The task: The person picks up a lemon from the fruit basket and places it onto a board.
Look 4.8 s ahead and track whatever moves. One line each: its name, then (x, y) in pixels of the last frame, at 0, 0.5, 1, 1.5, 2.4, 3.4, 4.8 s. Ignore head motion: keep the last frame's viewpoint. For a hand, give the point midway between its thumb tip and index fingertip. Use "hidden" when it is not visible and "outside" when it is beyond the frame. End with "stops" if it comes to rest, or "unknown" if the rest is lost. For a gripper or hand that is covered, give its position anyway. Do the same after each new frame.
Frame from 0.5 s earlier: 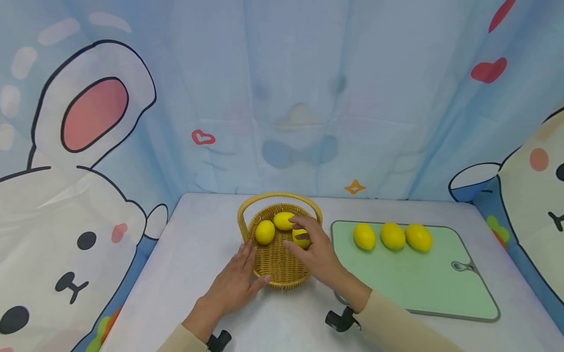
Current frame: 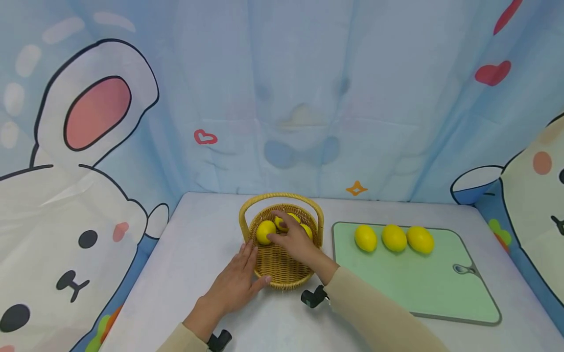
yellow lemon: (266, 232) (265, 236) (263, 245) (263, 248) (271, 239) (280, 240) (328, 251)
right hand: (285, 221) (279, 229) (276, 240) (276, 241) (284, 233) (293, 236) (340, 247)

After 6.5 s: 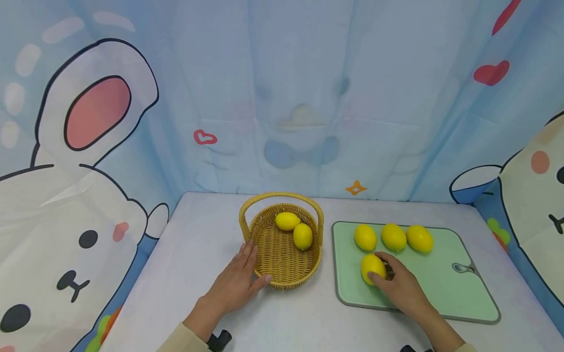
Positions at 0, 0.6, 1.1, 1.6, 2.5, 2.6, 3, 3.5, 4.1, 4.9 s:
yellow lemon: (303, 237) (303, 237) (303, 237) (303, 237) (303, 237) (303, 237) (292, 236) (271, 242) (264, 251) (274, 235)
right hand: (382, 259) (384, 258) (389, 253) (365, 246) (299, 232) (300, 229) (303, 230) (287, 238) (275, 247) (287, 232)

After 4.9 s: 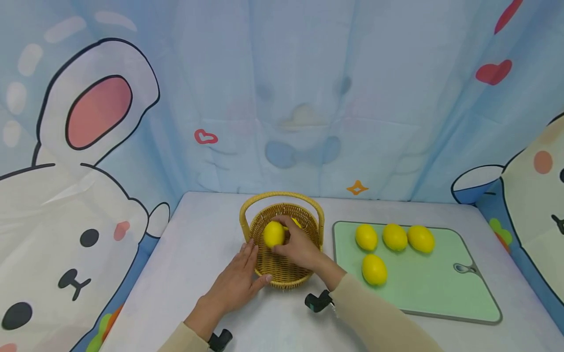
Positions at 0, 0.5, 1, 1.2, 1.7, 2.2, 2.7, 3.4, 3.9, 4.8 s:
yellow lemon: (274, 235) (277, 233) (282, 234) (285, 234) (300, 237) (330, 235) (377, 238) (409, 261) (406, 269) (404, 269)
right hand: (288, 231) (292, 231) (295, 232) (298, 233) (312, 235) (344, 233) (388, 235) (418, 255) (414, 262) (414, 260)

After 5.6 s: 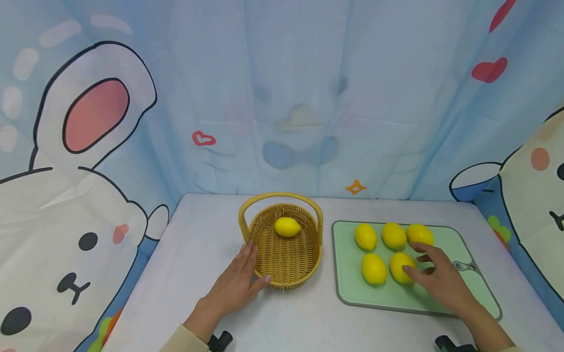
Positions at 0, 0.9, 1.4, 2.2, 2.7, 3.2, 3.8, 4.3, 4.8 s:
yellow lemon: (287, 227) (287, 227) (287, 227) (284, 227) (271, 230) (264, 239) (266, 239) (270, 232) (273, 230)
right hand: (416, 252) (369, 241) (309, 240) (292, 219) (286, 226) (276, 236) (276, 237) (281, 229) (284, 227)

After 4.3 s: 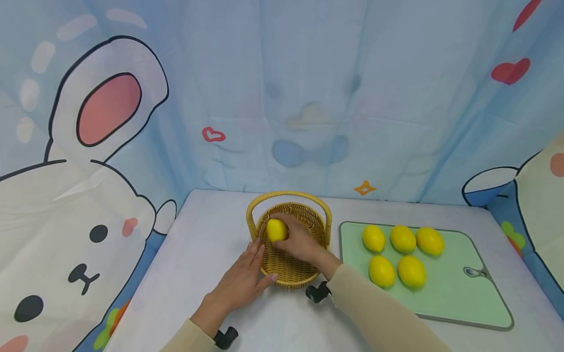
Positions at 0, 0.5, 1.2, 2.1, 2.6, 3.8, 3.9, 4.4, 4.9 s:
yellow lemon: (277, 231) (280, 228) (283, 231) (305, 237) (346, 235) (447, 264) (447, 266) (444, 273) (443, 272)
right hand: (288, 228) (291, 226) (295, 229) (317, 237) (358, 234) (457, 255) (457, 257) (453, 264) (452, 262)

